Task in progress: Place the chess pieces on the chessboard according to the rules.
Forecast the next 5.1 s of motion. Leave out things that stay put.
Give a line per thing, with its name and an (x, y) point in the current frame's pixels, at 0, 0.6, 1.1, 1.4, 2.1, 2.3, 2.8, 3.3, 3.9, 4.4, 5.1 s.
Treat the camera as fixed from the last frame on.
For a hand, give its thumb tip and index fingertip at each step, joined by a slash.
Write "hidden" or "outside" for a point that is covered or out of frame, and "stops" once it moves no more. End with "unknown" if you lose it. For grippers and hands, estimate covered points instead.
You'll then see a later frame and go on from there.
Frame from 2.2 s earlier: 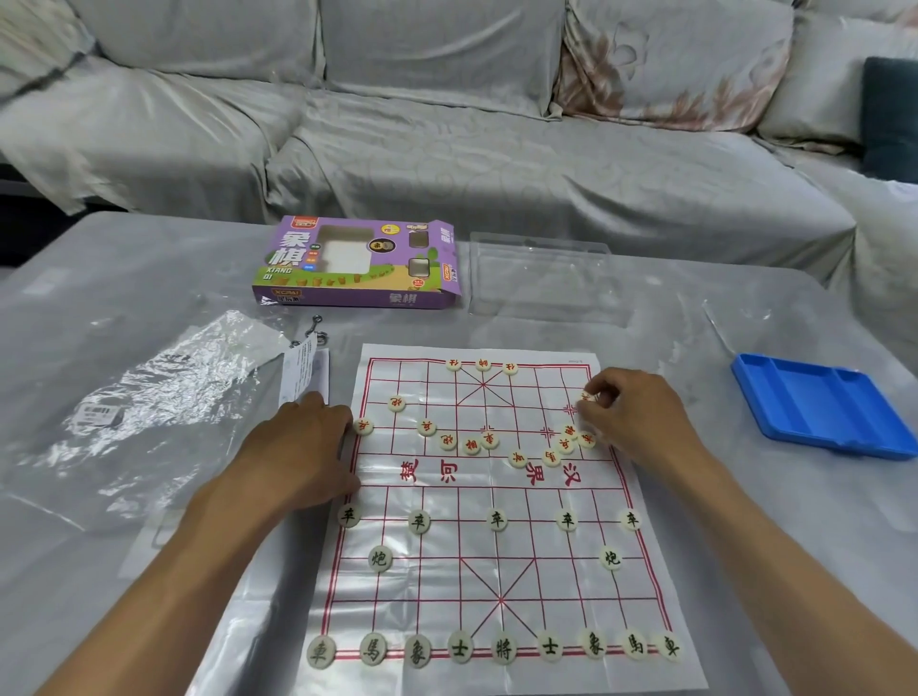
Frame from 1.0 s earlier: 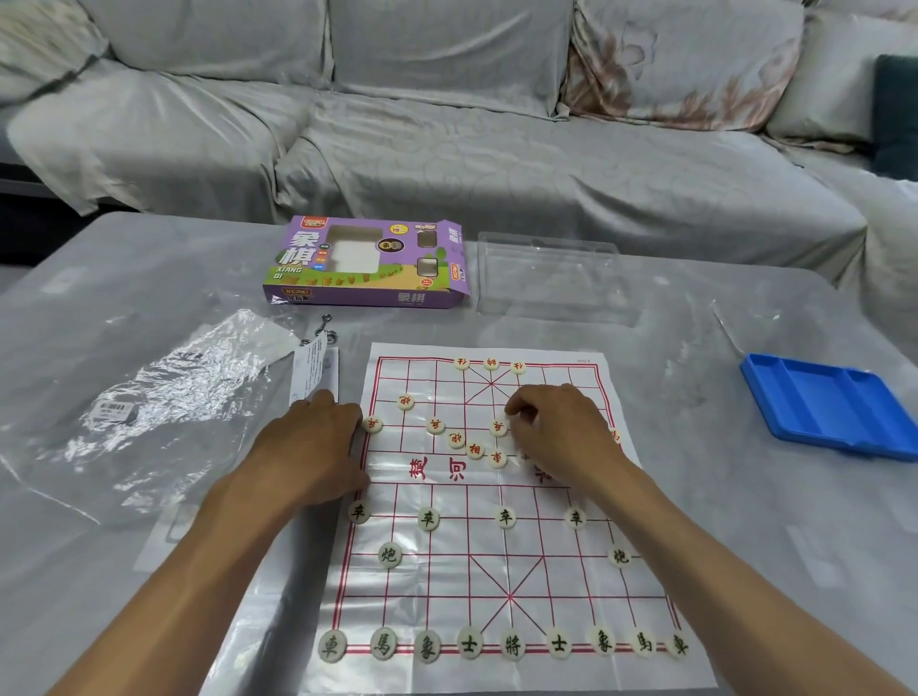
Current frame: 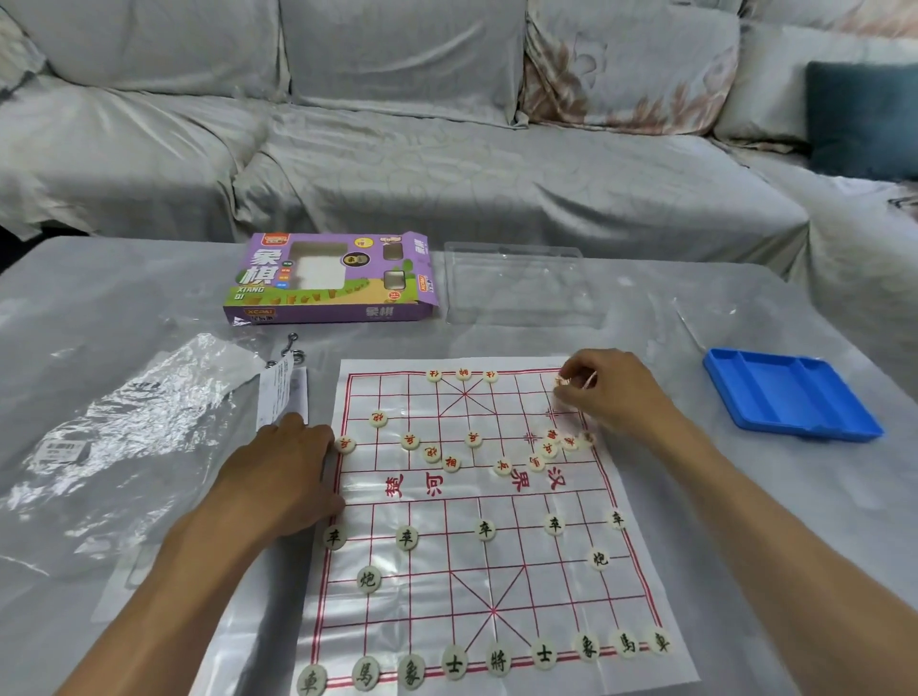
red horse chess piece: (587, 439) (587, 439) (586, 439) (586, 440) (567, 392) (549, 366) (542, 368) stops
right hand: (553, 389)/(559, 380) (563, 376)/(569, 357) (573, 444)/(578, 428) (579, 442)/(577, 426) (562, 399)/(559, 384) (546, 370)/(543, 357) (540, 373)/(537, 362) (568, 433)/(562, 412) (552, 455)/(535, 424) (544, 461)/(531, 435) (565, 450)/(547, 429)

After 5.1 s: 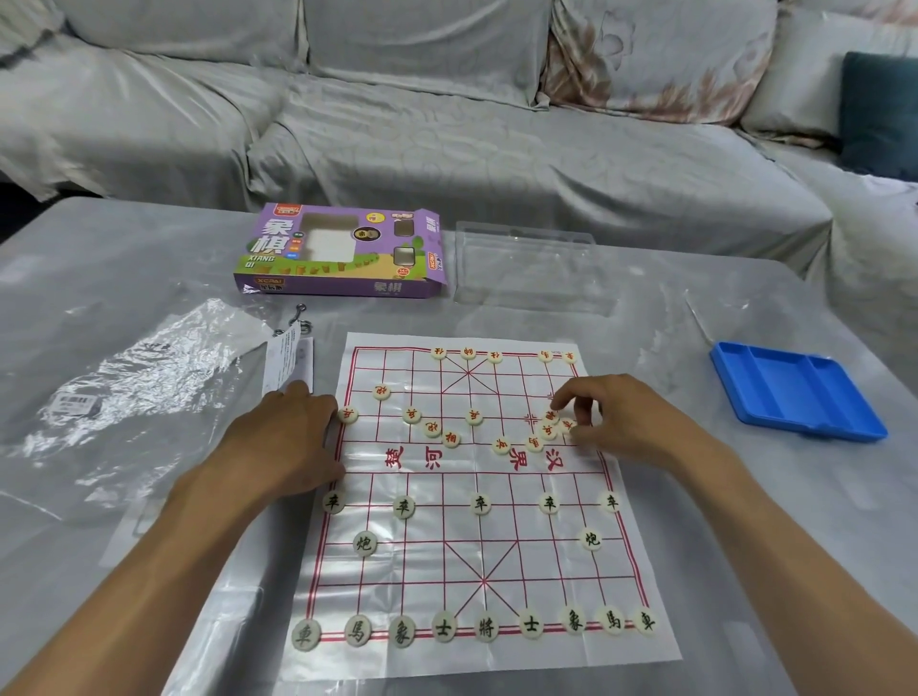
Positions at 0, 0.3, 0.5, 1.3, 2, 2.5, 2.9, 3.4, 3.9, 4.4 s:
red elephant chess piece: (452, 439) (452, 439) (452, 439) (463, 444) (464, 445) (466, 446) (523, 362) stops
right hand: (565, 432)/(548, 411) (536, 428)/(524, 413) (461, 437)/(458, 415) (445, 446)/(454, 429) (447, 453)/(457, 430) (453, 448)/(460, 434) (516, 364)/(519, 354) (517, 352)/(521, 341) (560, 366)/(559, 367) (547, 412)/(559, 430)

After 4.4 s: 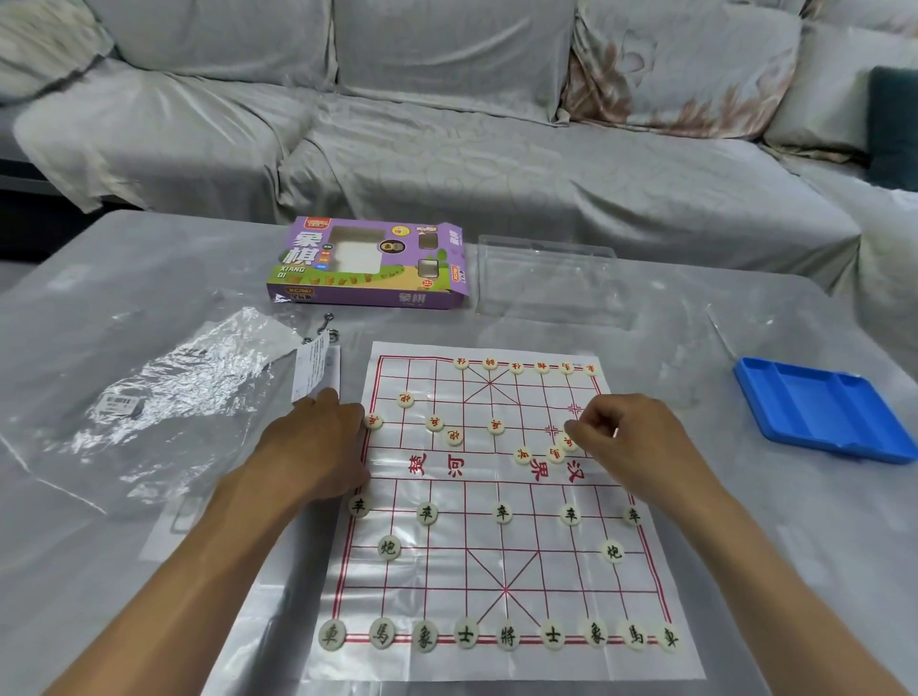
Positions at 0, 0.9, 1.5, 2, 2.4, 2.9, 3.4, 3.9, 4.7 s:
red chariot chess piece: (589, 438) (590, 439) (603, 440) (603, 438) (601, 440) (603, 438) (603, 435) (414, 355) (383, 354)
right hand: (568, 423)/(581, 441) (580, 444)/(583, 429) (602, 445)/(584, 429) (589, 442)/(599, 427) (599, 443)/(588, 419) (583, 440)/(600, 427) (591, 438)/(603, 429) (404, 362)/(409, 347) (526, 403)/(525, 389)

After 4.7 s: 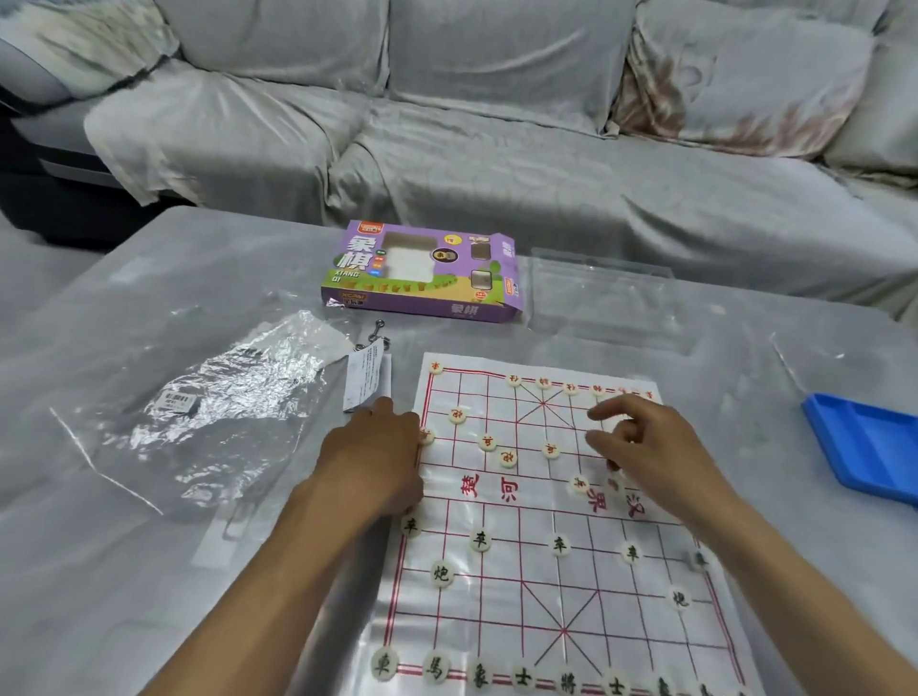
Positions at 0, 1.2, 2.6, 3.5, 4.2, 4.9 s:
red elephant chess piece: hidden (639, 463) (494, 377) stops
red soldier chess piece: (634, 476) (634, 476) (634, 476) (632, 472) (614, 459) (614, 459)
right hand: (592, 432)/(591, 417) (640, 466)/(626, 449) (565, 400)/(566, 387) (636, 474)/(622, 456) (626, 446)/(607, 422) (541, 487)/(504, 467)

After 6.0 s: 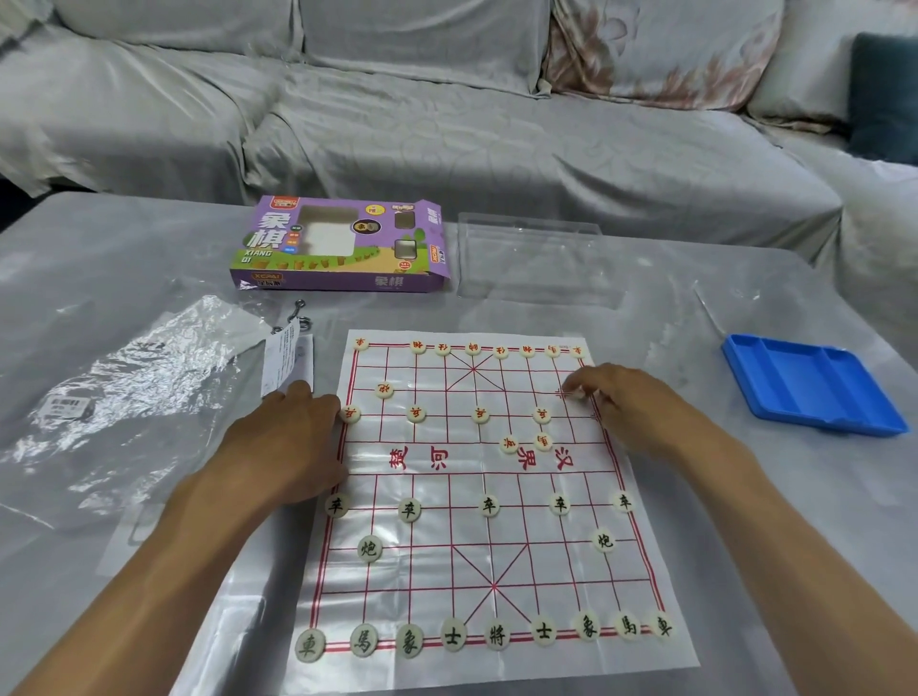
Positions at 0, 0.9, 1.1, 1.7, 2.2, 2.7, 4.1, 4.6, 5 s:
red cannon chess piece: (575, 392) (589, 406) (587, 402) (570, 409) (569, 391) (567, 392) hidden hidden hidden
red horse chess piece: (544, 442) (544, 442) (544, 442) (544, 442) (544, 442) (544, 442) (545, 441) (538, 433) (416, 346)
right hand: (597, 390)/(566, 378) (599, 374)/(584, 383) (580, 396)/(585, 386) (564, 415)/(565, 390) (571, 392)/(566, 375) (565, 392)/(560, 376) (544, 450)/(533, 434) (530, 439)/(524, 423) (403, 354)/(402, 335)

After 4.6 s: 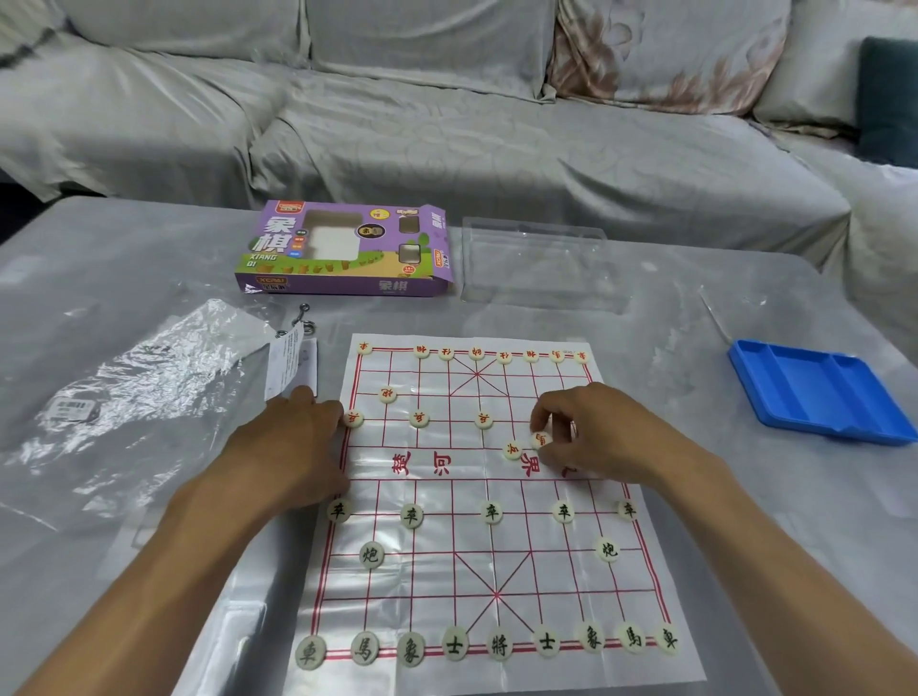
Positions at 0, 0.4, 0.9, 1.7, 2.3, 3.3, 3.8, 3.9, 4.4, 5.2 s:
red horse chess piece: (541, 439) (419, 351) (388, 349) stops
red soldier chess piece: (512, 451) (512, 451) (512, 451) (513, 451) (517, 451) (602, 419) (596, 419) (594, 419) stops
left hand: (350, 468)/(342, 423) (341, 461)/(340, 413) (334, 446)/(337, 403) (344, 466)/(341, 422) (343, 463)/(338, 424) (349, 467)/(342, 425) (341, 461)/(340, 415) (340, 461)/(340, 412) (338, 453)/(340, 406) (334, 464)/(331, 431)
right hand: (533, 445)/(527, 428) (406, 358)/(405, 339) (391, 351)/(389, 327) (509, 454)/(513, 441) (511, 454)/(507, 438) (592, 423)/(594, 408) (490, 367)/(487, 354) (428, 356)/(424, 337) (381, 350)/(387, 334) (422, 367)/(418, 340)

